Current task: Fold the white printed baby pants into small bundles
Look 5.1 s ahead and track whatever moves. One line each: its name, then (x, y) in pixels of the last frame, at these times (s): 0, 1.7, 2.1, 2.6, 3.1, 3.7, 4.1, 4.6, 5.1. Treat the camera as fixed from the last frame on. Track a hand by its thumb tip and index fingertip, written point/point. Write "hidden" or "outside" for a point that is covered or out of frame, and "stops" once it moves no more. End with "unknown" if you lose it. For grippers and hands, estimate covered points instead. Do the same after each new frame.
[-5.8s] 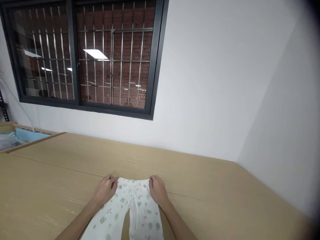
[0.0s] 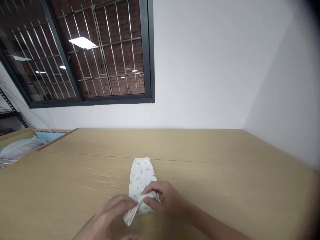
white printed baby pants: (142, 188) (142, 172) (143, 179) (144, 175) (142, 167) (143, 164) (148, 158) (141, 164) (142, 164)
left hand: (131, 222)/(138, 206) (151, 205)/(145, 200) (141, 200)/(139, 200) (134, 191)/(137, 194) (136, 178)/(134, 176) (132, 164)/(133, 166) (143, 165)/(139, 156) (142, 170)/(135, 161) (139, 173)/(138, 160)
right hand: (147, 201)/(143, 198) (134, 191)/(127, 180) (140, 168)/(136, 158) (147, 170)/(145, 166) (151, 167)/(151, 168) (152, 159)/(151, 158) (142, 167)/(139, 156) (144, 169)/(146, 157) (148, 171)/(146, 157)

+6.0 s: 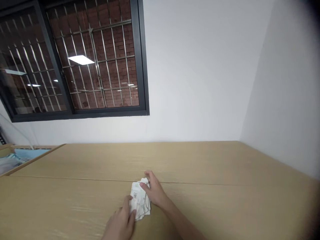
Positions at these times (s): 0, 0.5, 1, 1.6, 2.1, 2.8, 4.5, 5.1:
white printed baby pants: (140, 199) (141, 198) (138, 197) (137, 194) (137, 202) (138, 202) outside outside
left hand: (131, 209)/(133, 201) (134, 222)/(139, 204) (134, 214)/(138, 200) (155, 239)/(148, 222) (147, 227)/(145, 212) (131, 199)/(126, 206) unknown

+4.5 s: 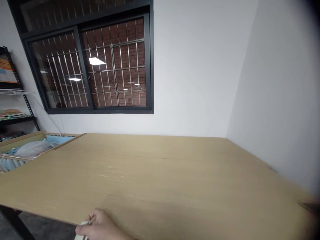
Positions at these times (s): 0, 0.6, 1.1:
white printed baby pants: (82, 232) (95, 216) (132, 182)
right hand: (75, 238)/(83, 224) (107, 224)/(97, 213) (150, 165)/(148, 165)

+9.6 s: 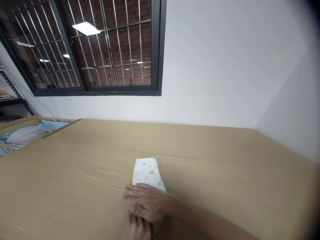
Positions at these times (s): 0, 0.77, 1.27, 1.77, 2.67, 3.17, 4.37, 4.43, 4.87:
white printed baby pants: (147, 176) (147, 184) (147, 182) (146, 172) (145, 164) (146, 167) (146, 165) (148, 165) (148, 173)
left hand: (154, 226)/(146, 217) (145, 216)/(144, 204) (133, 204)/(140, 202) (138, 182)/(137, 175) (144, 170)/(140, 155) (147, 178)/(143, 161) (140, 172)/(143, 165) (140, 170)/(143, 166) (141, 167)/(143, 171)
right hand: (132, 211)/(121, 199) (143, 164)/(140, 153) (159, 195)/(152, 178) (158, 171)/(156, 176) (148, 167)/(145, 155) (149, 170)/(146, 159) (157, 168)/(152, 161) (156, 167)/(153, 160) (155, 166)/(155, 156)

